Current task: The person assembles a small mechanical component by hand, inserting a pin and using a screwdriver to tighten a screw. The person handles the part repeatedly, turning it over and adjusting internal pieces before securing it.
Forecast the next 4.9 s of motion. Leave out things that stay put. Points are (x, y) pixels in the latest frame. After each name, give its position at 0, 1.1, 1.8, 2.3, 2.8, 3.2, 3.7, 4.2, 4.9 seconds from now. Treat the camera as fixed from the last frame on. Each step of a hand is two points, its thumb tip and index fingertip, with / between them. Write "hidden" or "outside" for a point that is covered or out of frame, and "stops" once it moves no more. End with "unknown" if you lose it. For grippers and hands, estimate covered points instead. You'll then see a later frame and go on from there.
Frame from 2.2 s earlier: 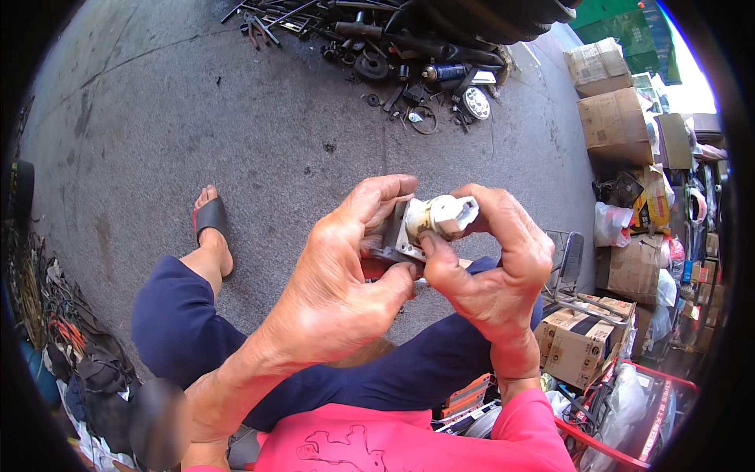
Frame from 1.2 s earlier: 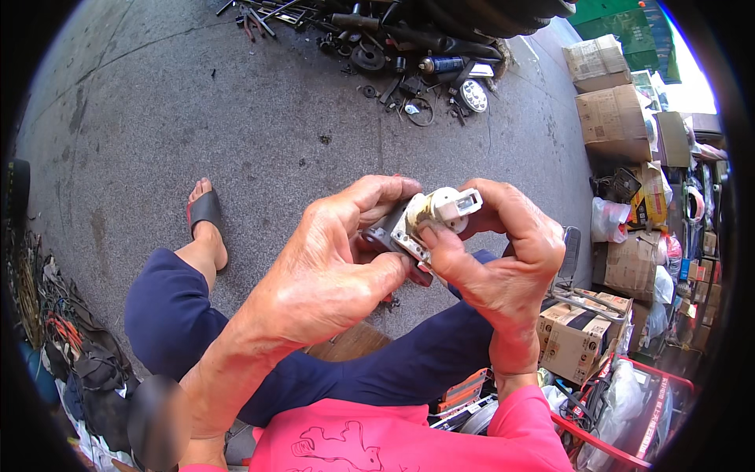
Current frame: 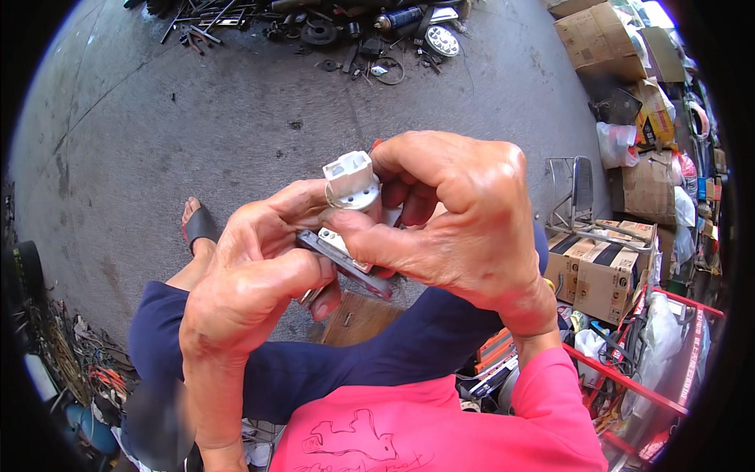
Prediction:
gray metal lock assembly with white plastic connector: (350, 221) (329, 245) (325, 235) (314, 232) (327, 225) (334, 203) (344, 181) (323, 184) (341, 192)
left hand: (336, 260)/(362, 183) (357, 357)/(282, 166) (339, 266)/(291, 163) (339, 273)/(279, 164) (349, 266)/(276, 165) (344, 259)/(288, 166) (359, 259)/(291, 156) (353, 241)/(315, 162) (362, 279)/(320, 171)
right hand: (357, 215)/(379, 176) (359, 306)/(377, 188) (356, 286)/(388, 170) (356, 284)/(375, 168) (374, 259)/(379, 156) (397, 203)/(349, 154) (407, 153)/(346, 150) (369, 168)/(347, 130) (364, 175)/(367, 127)

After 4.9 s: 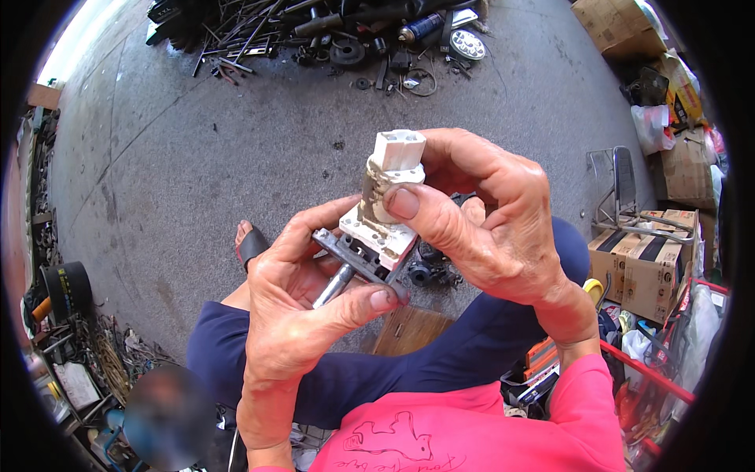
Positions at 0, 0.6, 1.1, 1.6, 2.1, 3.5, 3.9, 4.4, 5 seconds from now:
gray metal lock assembly with white plastic connector: (375, 222) (371, 224) (341, 246) (343, 258) (348, 252) (353, 229) (371, 210) (389, 218) (382, 228)
left hand: (396, 298)/(358, 201) (394, 292)/(360, 202) (369, 289)/(319, 207) (349, 297)/(295, 227) (363, 276)/(295, 190) (370, 269)/(327, 175) (369, 246)/(336, 165) (379, 263)/(342, 185) (362, 264)/(361, 185)
right hand: (391, 209)/(393, 160) (385, 236)/(396, 158) (382, 259)/(372, 182) (392, 299)/(395, 219) (396, 284)/(406, 206) (389, 248)/(385, 185) (376, 265)/(382, 154) (389, 248)/(396, 168) (425, 246)/(392, 174)

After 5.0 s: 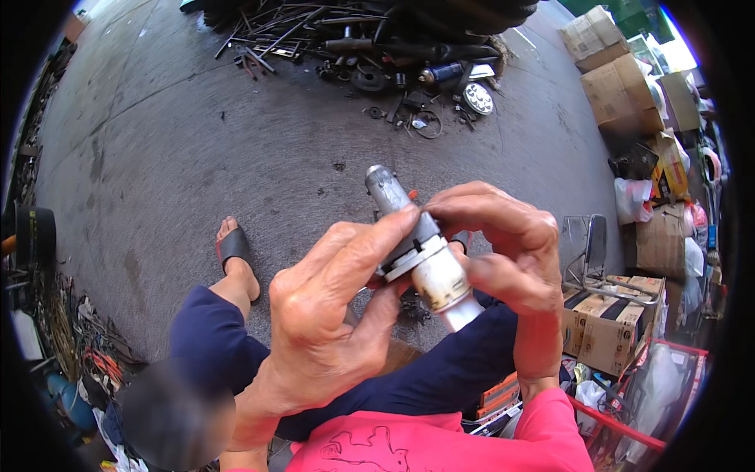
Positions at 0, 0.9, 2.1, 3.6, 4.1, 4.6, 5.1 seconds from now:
gray metal lock assembly with white plastic connector: (419, 251) (414, 238) (389, 274) (389, 285) (392, 365) (380, 321) (378, 310)
left hand: (386, 281)/(416, 211) (382, 229)/(380, 200) (405, 297)/(375, 211) (368, 267)/(388, 251) (395, 350)/(391, 339) (376, 322)/(382, 298) (379, 327)/(379, 290)
right hand: (454, 272)/(434, 207) (439, 216)/(421, 195) (416, 305)/(429, 244) (416, 285)/(426, 283) (411, 359)/(416, 345) (397, 336)/(398, 314) (400, 324)/(394, 291)

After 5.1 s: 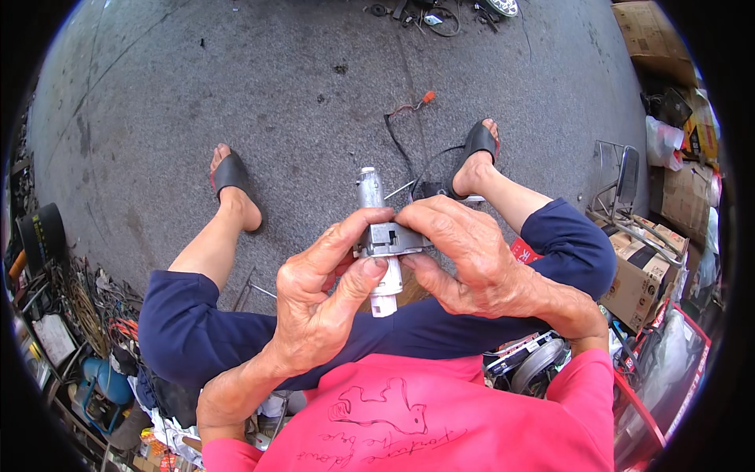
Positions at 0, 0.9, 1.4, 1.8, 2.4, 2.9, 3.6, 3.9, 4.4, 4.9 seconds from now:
gray metal lock assembly with white plastic connector: (383, 243) (389, 238) (397, 235) (386, 229) (287, 200) (174, 168) (209, 149) (223, 149) (301, 116) (321, 54)
small metal screw: hidden hidden hidden hidden hidden hidden hidden hidden (432, 36) (464, 71)
left hand: (384, 267)/(384, 215) (364, 274)/(358, 224) (364, 245)/(376, 227) (391, 250)/(381, 217) (286, 220)/(288, 169) (172, 166)/(181, 129) (195, 167)/(214, 112) (208, 169)/(216, 105) (294, 138)/(292, 72) (262, 48)/(311, 30)
right hand: (413, 258)/(404, 217) (420, 236)/(393, 200) (409, 207)/(406, 232) (401, 208)/(395, 229) (396, 168)/(394, 200) (363, 148)/(367, 135) (357, 166)/(357, 159) (359, 138)/(362, 137) (449, 37)/(435, 29) (486, 59)/(477, 83)

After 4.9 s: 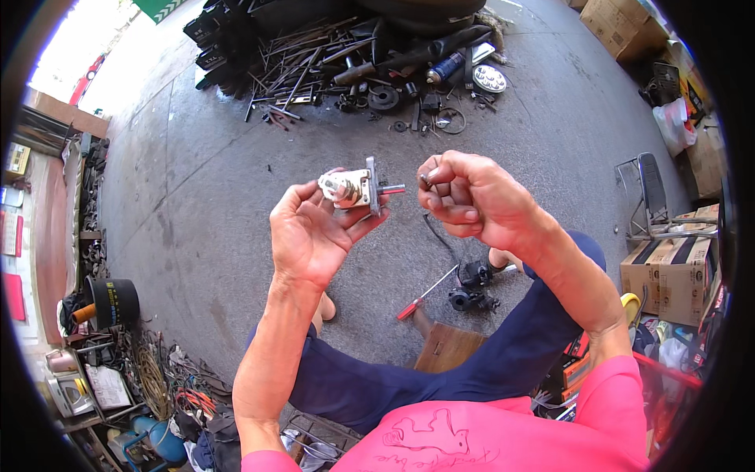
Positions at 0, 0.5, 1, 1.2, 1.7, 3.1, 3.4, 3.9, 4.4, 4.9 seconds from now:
gray metal lock assembly with white plastic connector: (355, 188) (363, 221) (360, 218) (341, 217) (341, 227) (366, 235) (368, 233) (371, 234) (370, 219) (386, 233)
left hand: (323, 188)/(347, 173) (347, 205)/(359, 187) (340, 205)/(355, 188) (319, 200)/(337, 185) (316, 210)/(338, 192) (345, 228)/(360, 206) (346, 220)/(369, 207) (350, 221)/(367, 210) (342, 213)/(363, 198) (367, 227)/(382, 215)
right hand: (435, 168)/(434, 185) (408, 241)/(396, 228) (394, 242)/(387, 229) (398, 209)/(399, 194) (389, 227)/(394, 211) (416, 201)/(414, 193) (414, 194)/(414, 186) (420, 195)/(411, 187) (398, 223)/(405, 213) (403, 231)/(404, 224)

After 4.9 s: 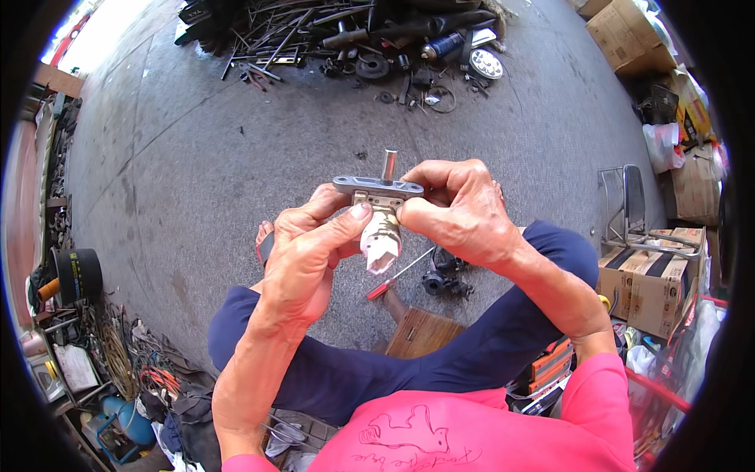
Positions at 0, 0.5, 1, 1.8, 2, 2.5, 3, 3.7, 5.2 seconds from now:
gray metal lock assembly with white plastic connector: (380, 212) (350, 190) (376, 199) (386, 211) (385, 212) (365, 206) (369, 219) (388, 227) (290, 183)
left hand: (361, 203)/(377, 191) (319, 182)/(345, 179) (348, 192)/(363, 184) unknown
right hand: (400, 211)/(399, 203) (429, 165)/(413, 155) (415, 192)/(404, 182) (418, 203)/(412, 196) (413, 202)/(414, 199) (444, 153)/(423, 147) (439, 140)/(418, 137) (403, 212)/(394, 203) (374, 301)/(369, 293)

